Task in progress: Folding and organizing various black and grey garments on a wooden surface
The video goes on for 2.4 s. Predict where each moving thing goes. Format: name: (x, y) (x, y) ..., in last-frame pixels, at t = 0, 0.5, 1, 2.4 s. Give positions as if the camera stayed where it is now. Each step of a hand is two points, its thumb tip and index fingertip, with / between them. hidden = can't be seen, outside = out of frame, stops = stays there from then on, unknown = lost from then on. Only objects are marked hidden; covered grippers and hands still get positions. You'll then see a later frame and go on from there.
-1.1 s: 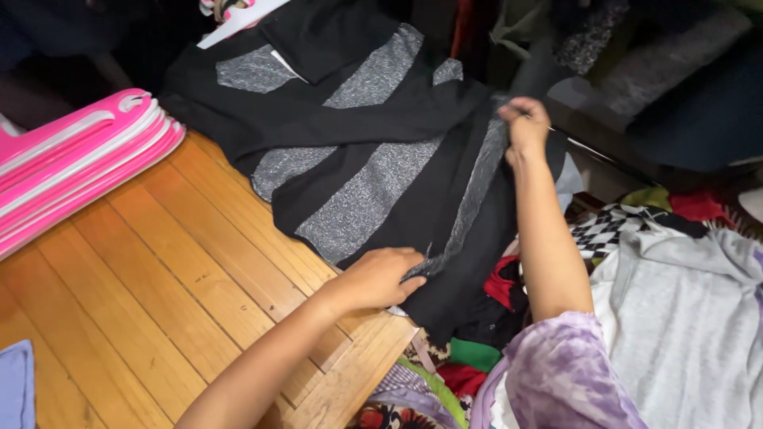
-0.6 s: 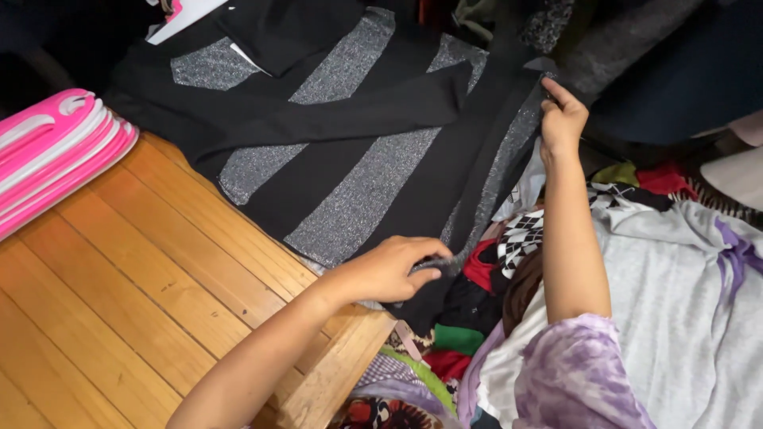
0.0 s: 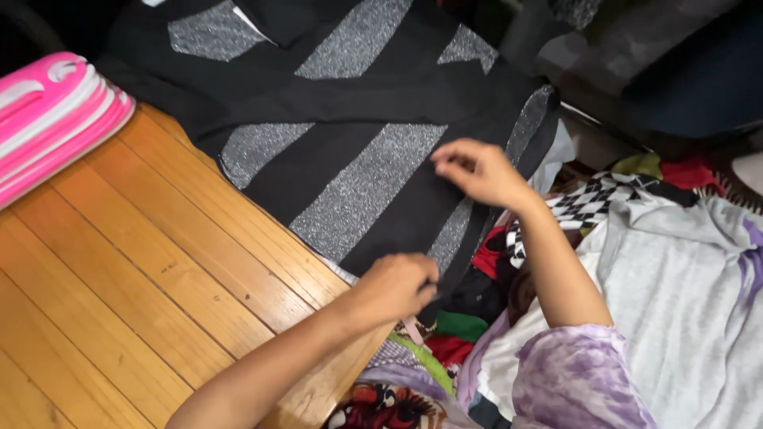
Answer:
left hand: (434, 292)/(433, 282) (413, 286)/(415, 275) (433, 358)/(415, 352) (241, 83)/(247, 55)
right hand: (439, 170)/(433, 158) (493, 229)/(486, 218) (554, 118)/(548, 102) (428, 119)/(423, 106)

